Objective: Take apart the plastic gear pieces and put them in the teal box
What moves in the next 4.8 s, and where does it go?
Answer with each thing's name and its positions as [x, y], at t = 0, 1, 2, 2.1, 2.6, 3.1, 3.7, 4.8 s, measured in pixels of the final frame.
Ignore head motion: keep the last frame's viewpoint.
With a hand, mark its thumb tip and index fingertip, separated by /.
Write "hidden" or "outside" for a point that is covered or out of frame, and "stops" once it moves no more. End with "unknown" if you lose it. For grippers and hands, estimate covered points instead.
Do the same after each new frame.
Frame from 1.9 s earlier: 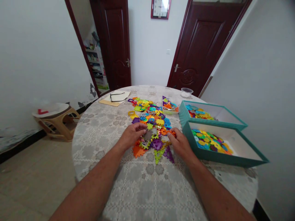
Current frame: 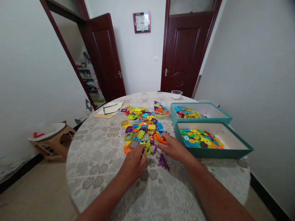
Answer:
orange triangle piece: [160, 139] [172, 129] [160, 137] [159, 139] [154, 144] [158, 108] hidden hidden
lime green triangle piece: [148, 148] [165, 129] [153, 138] [152, 141] [151, 145] hidden hidden hidden
purple triangle piece: [163, 162] [165, 164] [150, 149] [149, 151] hidden hidden hidden hidden
left hand: [144, 155]/[149, 150] [161, 168]/[163, 157] [150, 140]/[150, 146] [149, 141]/[149, 142] [134, 133]/[135, 138] [129, 134]/[130, 136] [136, 140]/[137, 140] [143, 148]/[145, 147]
right hand: [157, 144]/[161, 143] [164, 130]/[167, 126] [156, 143]/[154, 137] [155, 146]/[152, 140] [148, 154]/[147, 148] [160, 108]/[160, 104] [153, 142]/[149, 141] [152, 149]/[149, 142]

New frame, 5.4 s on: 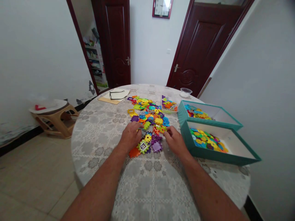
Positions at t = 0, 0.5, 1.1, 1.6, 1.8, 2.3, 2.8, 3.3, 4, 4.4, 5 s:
lime green triangle piece: [162, 130] [154, 139] [150, 136] [148, 127] [148, 127] [143, 122] [147, 127] [150, 134] [148, 129] [150, 135] [150, 132]
left hand: [140, 130]/[144, 129] [149, 140]/[150, 139] [154, 138]/[156, 133] [146, 129]/[147, 127] [148, 130]/[148, 128] [142, 123]/[141, 122] [146, 129]/[147, 127] [150, 135]/[153, 131] [148, 131]/[149, 127] [150, 135]/[152, 133] [150, 132]/[151, 129]
right hand: [165, 133]/[164, 134] [159, 140]/[160, 140] [156, 141]/[156, 139] [162, 142]/[163, 143] [164, 141]/[163, 140] [168, 141]/[168, 140] [164, 135]/[163, 134] [160, 137]/[156, 132] [162, 140]/[159, 138] [157, 140]/[154, 138] [169, 133]/[169, 129]

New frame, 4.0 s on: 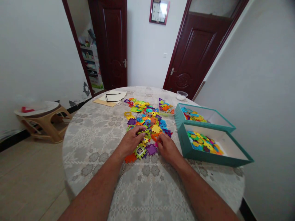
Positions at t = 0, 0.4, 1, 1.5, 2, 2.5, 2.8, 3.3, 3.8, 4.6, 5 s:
lime green triangle piece: [145, 133] [148, 138] [148, 136] [148, 136] [150, 137] [150, 137] [151, 137] [157, 117] [161, 108] hidden hidden
red triangle piece: hidden [167, 134] [165, 136] [164, 138] [157, 137] [157, 138] [156, 138] hidden hidden hidden hidden
left hand: [146, 134]/[147, 130] [147, 138]/[149, 136] [147, 136]/[148, 133] [148, 136]/[149, 133] [149, 137]/[150, 134] [149, 136]/[149, 132] [149, 136]/[151, 130] [139, 128]/[140, 124] [137, 128]/[139, 124] [135, 127]/[137, 126] [139, 129]/[140, 128]
right hand: [160, 144]/[157, 142] [155, 143]/[151, 142] [167, 137]/[166, 132] [168, 136]/[166, 133] [157, 134]/[156, 132] [157, 135]/[155, 136] [149, 141]/[149, 136] [156, 112]/[159, 111] [158, 107]/[160, 104] [157, 147]/[153, 144] [152, 158]/[149, 147]

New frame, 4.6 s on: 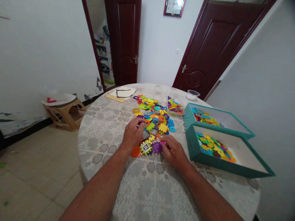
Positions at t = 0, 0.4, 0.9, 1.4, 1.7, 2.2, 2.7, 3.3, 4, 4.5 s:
lime green window square: [146, 147] [146, 147] [148, 148] [159, 148] [161, 142] [160, 151] [157, 149] [209, 114] hidden hidden
purple square piece: [158, 147] [159, 149] [164, 143] [162, 148] hidden hidden hidden hidden hidden hidden
orange square piece: [136, 152] [136, 152] [144, 149] [141, 151] [140, 152] [144, 152] [156, 154] hidden hidden hidden
purple window square: hidden hidden hidden [152, 153] [152, 153] [152, 153] [151, 151] [151, 148] [155, 147] [161, 145]
left hand: [142, 124]/[145, 122] [146, 126]/[147, 124] [147, 155]/[148, 147] [159, 145]/[152, 147] [142, 156]/[144, 146] [143, 156]/[142, 149] [150, 147]/[150, 147] [150, 155]/[153, 143] [152, 154]/[154, 143] [154, 133]/[152, 126]
right hand: [164, 146]/[160, 142] [157, 155]/[155, 144] [165, 140]/[160, 139] [158, 153]/[153, 147] [163, 146]/[161, 142] [160, 155]/[159, 155] [159, 153]/[155, 148] [210, 115]/[211, 112] [157, 148]/[154, 143] [163, 146]/[159, 141]

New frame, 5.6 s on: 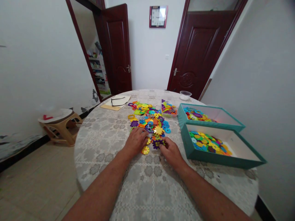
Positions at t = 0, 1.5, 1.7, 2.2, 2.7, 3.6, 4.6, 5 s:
purple window square: [157, 143] [160, 143] [159, 143] [156, 148] [156, 148] [158, 146] [191, 116] hidden
gray square piece: hidden [142, 138] [142, 138] [147, 140] [151, 142] hidden hidden hidden
lime green square piece: [159, 140] [165, 141] [164, 142] [160, 145] [160, 144] [161, 142] [195, 113] hidden
left hand: [147, 138]/[150, 136] [141, 145]/[142, 137] [142, 141]/[143, 137] [143, 142]/[147, 135] [147, 146]/[153, 139] [141, 147]/[143, 138] [140, 126]/[140, 131] [139, 128]/[140, 130]
right hand: [160, 145]/[158, 142] [163, 143]/[162, 141] [161, 145]/[160, 142] [159, 149]/[156, 146] [159, 149]/[156, 141] [161, 148]/[158, 142] [194, 118]/[192, 111] [190, 116]/[188, 112]

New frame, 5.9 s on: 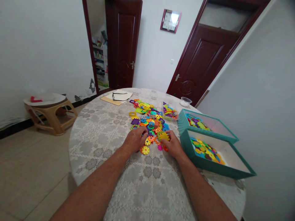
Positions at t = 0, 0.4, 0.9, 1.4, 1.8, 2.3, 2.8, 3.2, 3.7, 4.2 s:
large yellow gear: [163, 136] [161, 136] [163, 131] [145, 132] [142, 129] [147, 135] [136, 135] hidden hidden hidden
orange square frame piece: hidden hidden [159, 141] [158, 140] [156, 139] [155, 138] [152, 137] [186, 123] hidden hidden
left hand: [147, 133]/[148, 135] [152, 138]/[152, 131] [147, 134]/[147, 130] [145, 133]/[146, 125] [142, 128]/[143, 124] [153, 134]/[152, 133] [151, 141]/[156, 131] [147, 129]/[147, 125] [142, 131]/[144, 129] [144, 139]/[147, 133]
right hand: [162, 139]/[164, 134] [162, 138]/[164, 133] [164, 135]/[165, 135] [159, 140]/[155, 134] [160, 144]/[159, 143] [155, 144]/[153, 134] [152, 142]/[152, 133] [190, 126]/[188, 119] [198, 122]/[196, 119] [158, 141]/[156, 136]

